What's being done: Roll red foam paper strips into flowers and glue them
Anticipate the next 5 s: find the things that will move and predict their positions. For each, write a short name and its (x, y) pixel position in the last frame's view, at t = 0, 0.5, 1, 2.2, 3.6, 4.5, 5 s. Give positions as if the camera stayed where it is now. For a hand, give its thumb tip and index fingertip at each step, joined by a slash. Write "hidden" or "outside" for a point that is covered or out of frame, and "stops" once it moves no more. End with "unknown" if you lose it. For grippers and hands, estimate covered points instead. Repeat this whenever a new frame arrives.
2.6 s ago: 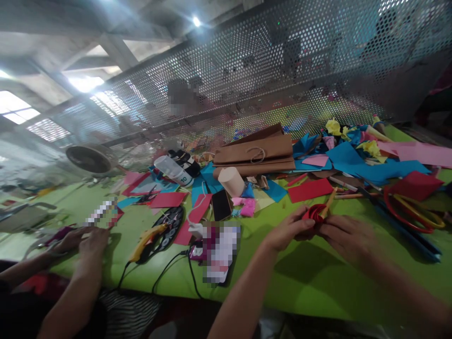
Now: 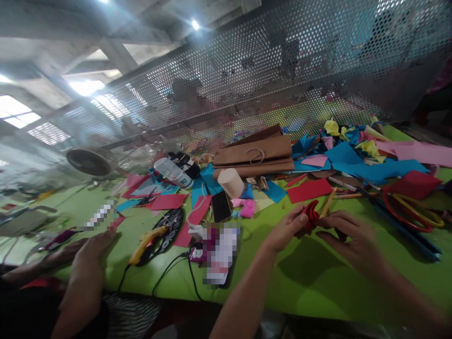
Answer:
red foam paper flower: (310, 216) (306, 216) (301, 212) (308, 197) (315, 201) (313, 205) (311, 207)
left hand: (307, 215)/(315, 215) (309, 221)/(311, 210) (313, 236)/(308, 208) (318, 217)/(305, 200) (321, 212)/(311, 203) (313, 212)/(315, 207) (314, 214)/(315, 202)
right hand: (322, 230)/(315, 224) (327, 226)/(324, 224) (325, 228)/(313, 214) (314, 205)/(317, 192) (321, 202)/(323, 197) (318, 204)/(320, 210) (317, 207)/(317, 211)

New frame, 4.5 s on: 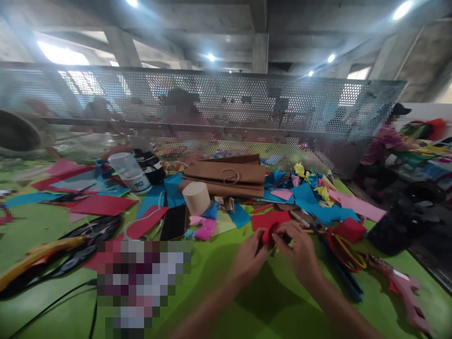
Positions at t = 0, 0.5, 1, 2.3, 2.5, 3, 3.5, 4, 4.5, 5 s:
left hand: (270, 242)/(272, 238) (270, 245)/(274, 232) (267, 246)/(275, 232) (271, 243)/(272, 228) (274, 254)/(275, 228) (277, 265)/(275, 231) (276, 255)/(274, 231) (277, 254)/(274, 226) (279, 252)/(275, 226) (276, 251)/(273, 231)
right hand: (275, 233)/(276, 240) (274, 237)/(273, 241) (274, 237)/(273, 240) (276, 235)/(277, 230) (279, 231)/(276, 216) (276, 233)/(277, 228) (271, 242)/(270, 227) (269, 246)/(271, 231) (274, 236)/(274, 227) (273, 239)/(275, 231)

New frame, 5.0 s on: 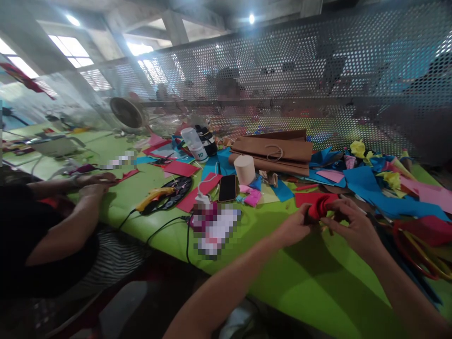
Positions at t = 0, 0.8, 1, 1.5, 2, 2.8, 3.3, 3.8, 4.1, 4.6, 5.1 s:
right hand: (322, 217)/(324, 211) (323, 215)/(324, 215) (321, 217)/(323, 221) (320, 217)/(322, 223) (318, 217)/(319, 225) (319, 217)/(320, 220) (321, 216)/(321, 215) (326, 213)/(328, 212) (325, 214)/(326, 217) (322, 214)/(322, 215) (328, 214)/(327, 212)

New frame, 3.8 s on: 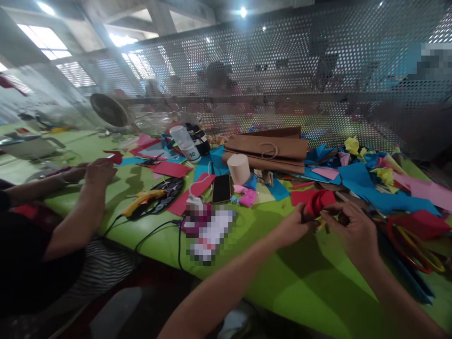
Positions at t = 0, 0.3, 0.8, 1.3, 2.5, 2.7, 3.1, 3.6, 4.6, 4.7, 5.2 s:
red foam paper flower: (320, 203) (320, 204) (321, 206) (318, 205) (325, 203) (331, 202) (334, 202) (336, 204) (357, 205) (357, 205) (386, 194)
small brown paper cone: hidden hidden hidden hidden hidden hidden hidden (309, 216) (321, 215) (321, 215) (311, 213)
left hand: (320, 225)/(314, 211) (320, 225)/(314, 214) (321, 226)/(316, 214) (321, 230)/(318, 214) (315, 220)/(315, 208) (314, 217)/(313, 219) (317, 220)/(318, 211) (322, 226)/(319, 215) (335, 231)/(332, 215) (335, 232)/(332, 216) (325, 229)/(323, 209)
right hand: (323, 212)/(324, 210) (321, 213)/(322, 215) (318, 212)/(319, 214) (325, 212)/(324, 211) (328, 209)/(329, 207) (331, 208)/(335, 207) (321, 213)/(318, 217) (326, 208)/(328, 212) (345, 202)/(346, 201) (347, 202)/(349, 200) (368, 195)/(366, 198)

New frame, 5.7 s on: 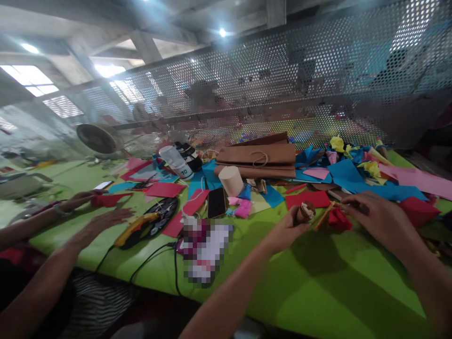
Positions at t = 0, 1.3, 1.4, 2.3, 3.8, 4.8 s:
small brown paper cone: (304, 214) (310, 217) (310, 217) (308, 221) (286, 215) (283, 221)
left hand: (314, 226)/(311, 210) (319, 230)/(316, 216) (319, 230)/(315, 215) (325, 234)/(318, 213) (294, 213)/(286, 215) (306, 202)/(305, 219)
right hand: (342, 207)/(340, 205) (321, 215)/(318, 211) (323, 215)/(321, 208) (324, 218)/(313, 217) (347, 203)/(339, 196) (336, 219)/(307, 210)

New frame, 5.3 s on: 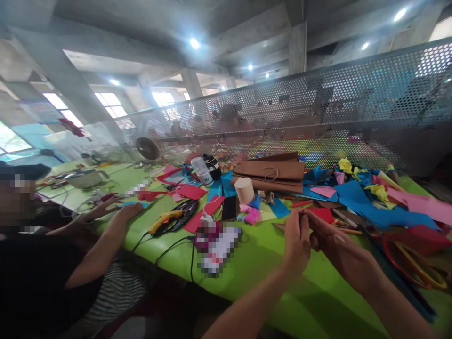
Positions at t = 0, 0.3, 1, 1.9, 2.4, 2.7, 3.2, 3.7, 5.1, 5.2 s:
red foam paper flower: (331, 239) (331, 239) (331, 239) (331, 239) (331, 239) (331, 239) (331, 239) (327, 226) (309, 221) (309, 222)
right hand: (332, 232)/(308, 215) (325, 236)/(305, 214) (323, 247)/(302, 215) (340, 237)/(311, 216) (302, 280)/(292, 230) (314, 320)/(303, 258) (358, 259)/(358, 249) (338, 237)/(338, 235) (312, 229)/(312, 231) (313, 229)/(313, 230)

